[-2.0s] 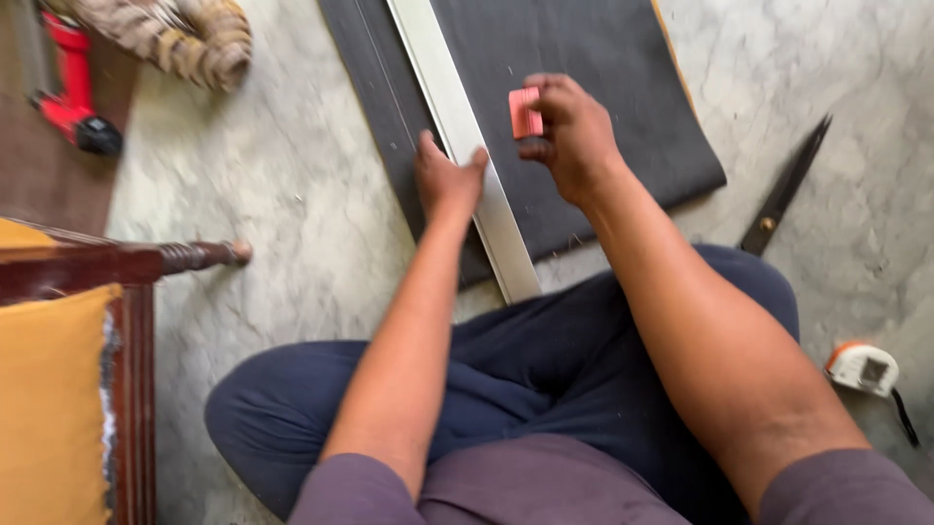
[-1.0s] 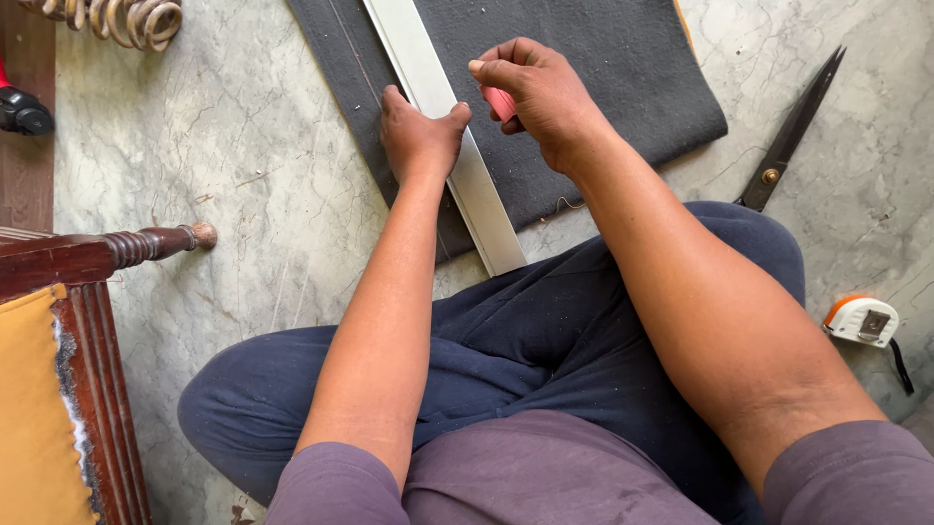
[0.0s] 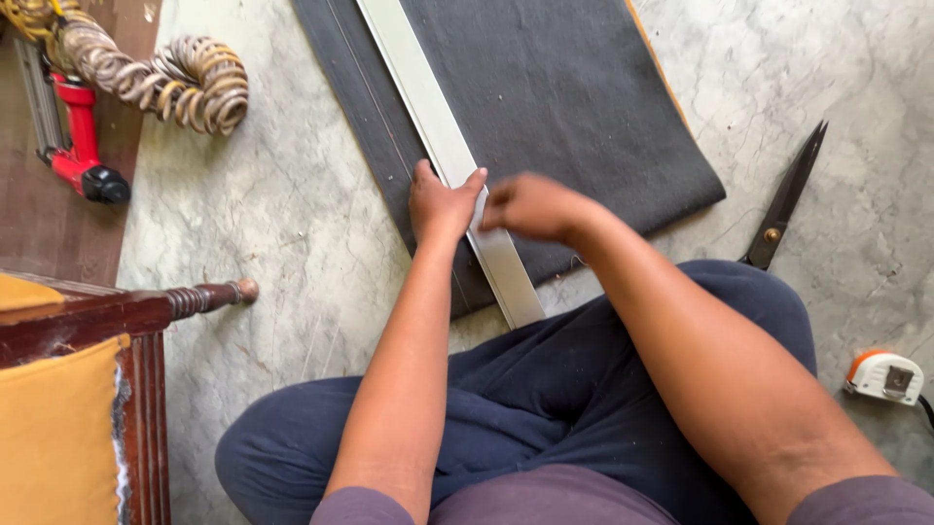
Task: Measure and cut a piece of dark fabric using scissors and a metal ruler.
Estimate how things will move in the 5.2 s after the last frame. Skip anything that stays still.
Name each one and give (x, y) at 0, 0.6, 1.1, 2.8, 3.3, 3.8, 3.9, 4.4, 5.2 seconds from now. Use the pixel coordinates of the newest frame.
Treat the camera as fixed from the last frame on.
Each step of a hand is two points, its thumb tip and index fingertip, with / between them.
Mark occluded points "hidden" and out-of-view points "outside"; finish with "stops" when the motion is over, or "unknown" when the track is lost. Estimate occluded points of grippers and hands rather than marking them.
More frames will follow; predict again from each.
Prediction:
long metal ruler: (433, 124) (424, 88) (420, 88) (335, 30) (337, 39) (353, 30) (360, 28) (370, 38) (396, 60)
pink tailor's chalk: hidden hidden hidden hidden hidden outside (474, 36) (592, 301) (579, 129)
left hand: (481, 174)/(419, 161) (457, 139)/(414, 122) (453, 142)/(412, 124) (459, 126)/(432, 64) (446, 105)/(433, 58) (487, 155)/(451, 47) (487, 150)/(458, 41) (496, 163)/(451, 46) (553, 274)/(499, 233)
right hand: (484, 223)/(491, 223) (492, 281)/(504, 271) (492, 278)/(507, 267) unknown

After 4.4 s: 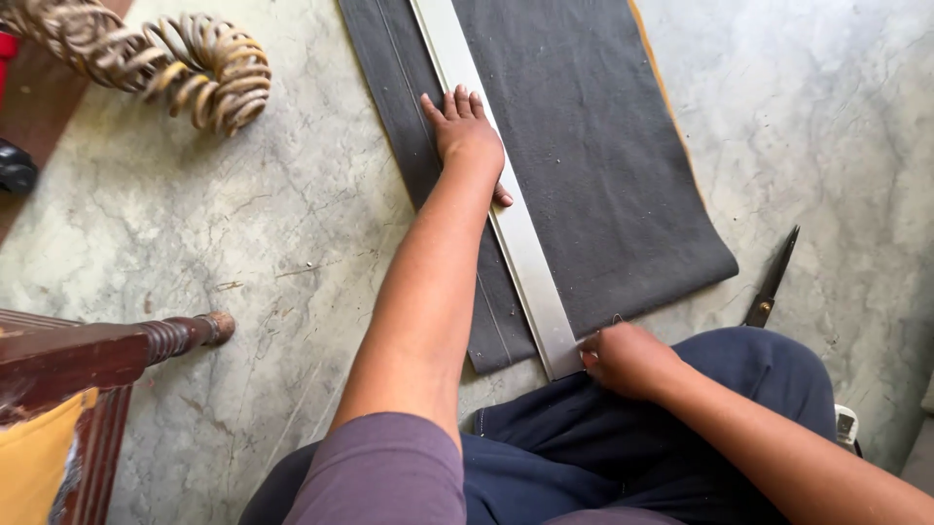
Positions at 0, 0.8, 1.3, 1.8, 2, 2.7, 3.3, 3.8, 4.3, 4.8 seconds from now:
long metal ruler: (454, 70) (494, 103) (520, 136) (351, 165) (262, 220) (167, 347) (219, 161) (255, 203) (349, 210) (289, 367)
pink tailor's chalk: (587, 357) (627, 206) (644, 206) (644, 208) (643, 208) (635, 228) (604, 233) (602, 235) (616, 243) (716, 326)
left hand: (506, 216)/(472, 93) (559, 331)/(513, 286) (572, 353)/(503, 297) (370, 411)/(268, 352) outside/(136, 478) (338, 449)/(249, 403) (328, 333)/(267, 272) (368, 330)/(343, 269) (364, 308)/(362, 256) (383, 289)/(358, 243)
right hand: (583, 346)/(585, 344) (638, 213)/(632, 187) (653, 211)/(648, 187) (654, 214)/(650, 186) (652, 216)/(650, 188) (643, 234)/(645, 205) (611, 243)/(613, 213) (607, 240)/(611, 211) (623, 254)/(629, 215) (730, 348)/(736, 292)

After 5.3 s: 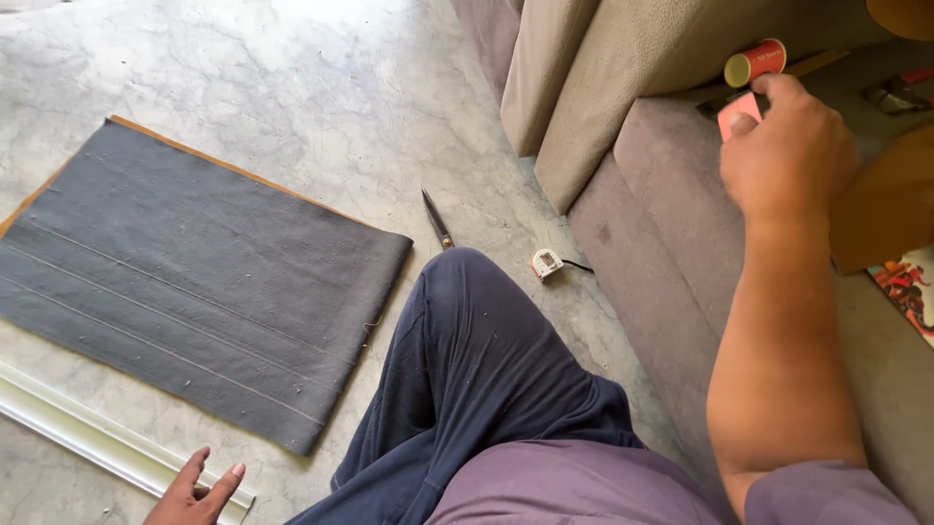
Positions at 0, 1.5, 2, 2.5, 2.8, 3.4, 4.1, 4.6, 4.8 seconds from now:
large black scissors: (441, 229) (441, 229) (455, 223) (476, 235) (375, 476) (337, 511) (324, 511) (298, 501) (296, 501)
folded dark grey fabric: (197, 270) (197, 270) (197, 270) (197, 270) (296, 326) (301, 328) stops
left hand: (237, 471)/(200, 453) (267, 458)/(242, 452) (273, 480)/(246, 471) (294, 497)/(277, 469) (288, 506)/(289, 467) (286, 498)/(289, 459) (286, 476)/(288, 474) stops
right hand: (737, 120)/(751, 85) (498, 259)/(508, 255) (498, 254)/(507, 251) (488, 251)/(479, 250) (418, 447)/(436, 463) (359, 474)/(412, 513) (354, 465)/(396, 519) (318, 470)/(367, 517) (314, 473)/(365, 517)

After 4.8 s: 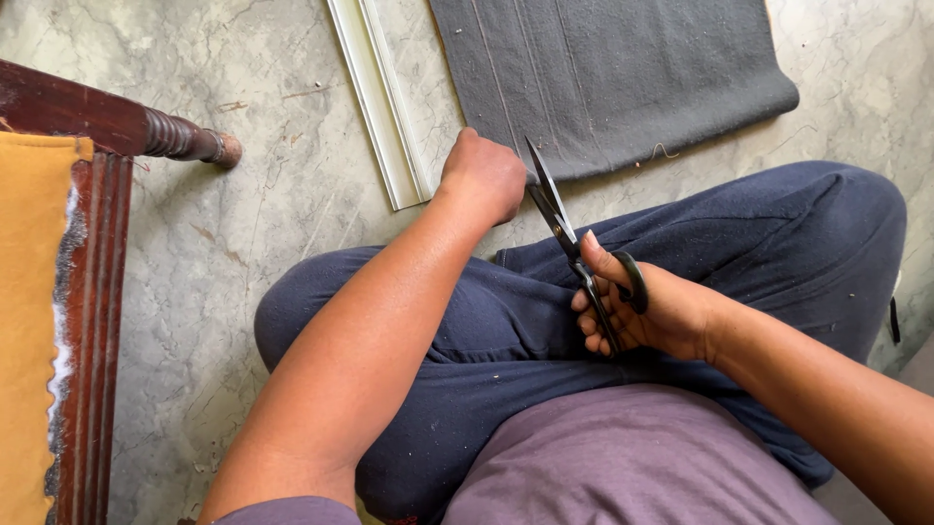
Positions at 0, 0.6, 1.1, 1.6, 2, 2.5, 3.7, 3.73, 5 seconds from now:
large black scissors: (571, 245) (571, 236) (574, 241) (575, 242) (573, 233) (566, 213) (560, 208) (559, 208) (538, 176)
left hand: (497, 196)/(497, 194) (503, 195)/(499, 198) (502, 194)/(498, 198) (503, 192)/(498, 195) (505, 186)/(497, 187) (510, 185)/(510, 188) (505, 186)/(518, 174) (503, 185)/(519, 173) (498, 187)/(502, 185)
right hand: (595, 236)/(580, 312) (590, 249)/(587, 304) (584, 263)/(592, 303) (578, 272)/(599, 311) (592, 250)/(588, 303) (586, 224)/(578, 276) (560, 244)/(577, 275) (560, 243)/(577, 275) (537, 209)/(560, 239)

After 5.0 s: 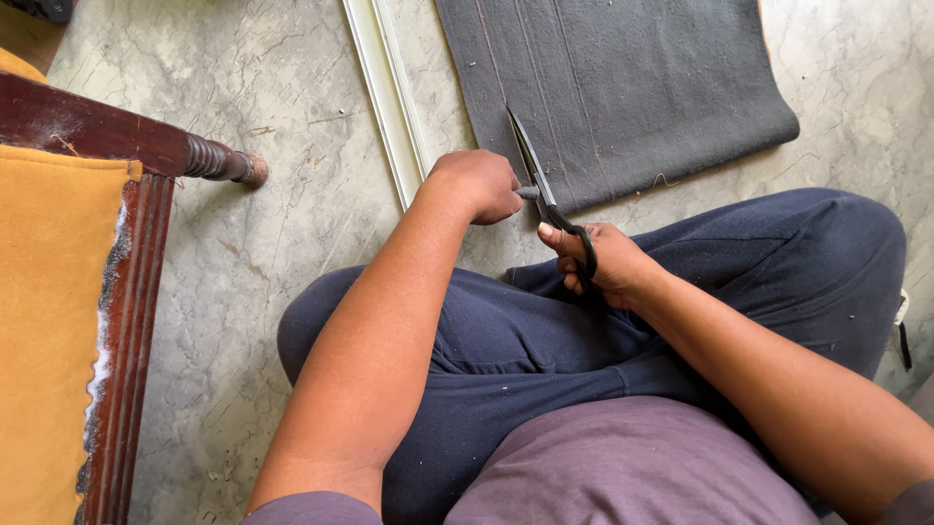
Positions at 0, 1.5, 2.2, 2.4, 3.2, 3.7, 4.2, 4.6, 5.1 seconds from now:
large black scissors: (544, 193) (547, 167) (525, 139) (527, 138) (514, 98) (512, 91) (502, 70) (495, 40) (493, 37)
folded dark grey fabric: (620, 88) (617, 68) (616, 79) (612, 74) (608, 50) (603, 43) (593, 21) (584, 2) outside
left hand: (506, 203)/(509, 201) (516, 211)/(523, 204) (505, 213)/(504, 218) (509, 214)/(507, 220) stops
right hand: (544, 225)/(566, 253) (544, 198)/(551, 230) (538, 158)/(539, 199) (534, 164)/(540, 199) (524, 117)/(528, 161) (522, 108)/(528, 149) (500, 98)/(521, 125) (503, 44)/(510, 96) (496, 50)/(513, 91)

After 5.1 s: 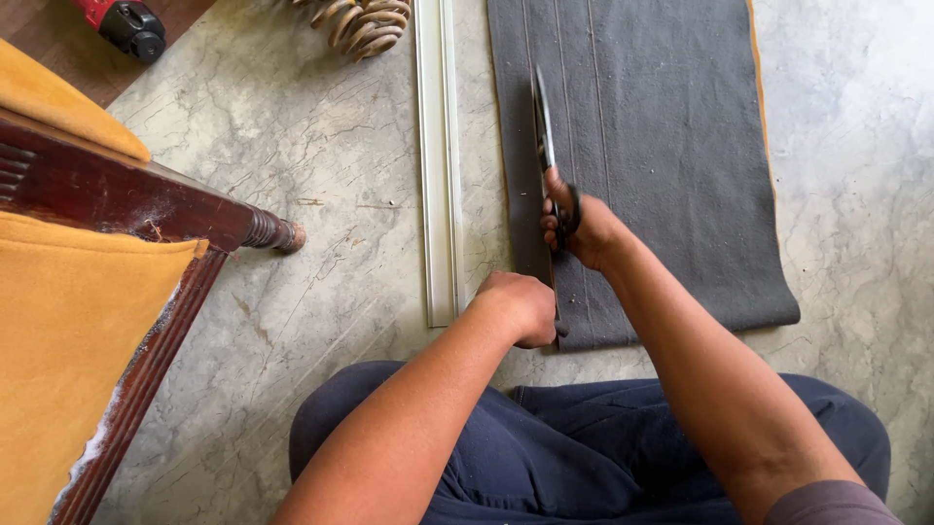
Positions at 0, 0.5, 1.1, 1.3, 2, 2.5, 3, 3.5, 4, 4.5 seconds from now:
large black scissors: (547, 156) (536, 136) (532, 97) (531, 101) (524, 63) (524, 37) (525, 0) outside outside outside
folded dark grey fabric: (642, 153) (633, 138) (631, 126) (627, 124) (628, 115) (638, 106) (651, 92) (654, 85) (657, 77) (586, 131)
left hand: (531, 329)/(528, 329) (527, 334)/(528, 333) (535, 331)/(533, 329) (535, 333)/(532, 331) (535, 336)/(534, 333) (539, 340)/(537, 339) (540, 342)/(547, 339) (542, 343)/(546, 342) stops
right hand: (548, 170)/(552, 206) (531, 152)/(546, 180) (529, 112)/(540, 143) (525, 113)/(537, 145) (519, 78)/(534, 112) (517, 47)/(530, 81) outside/(534, 56) outside/(527, 40) outside/(524, 24) outside/(518, 10)

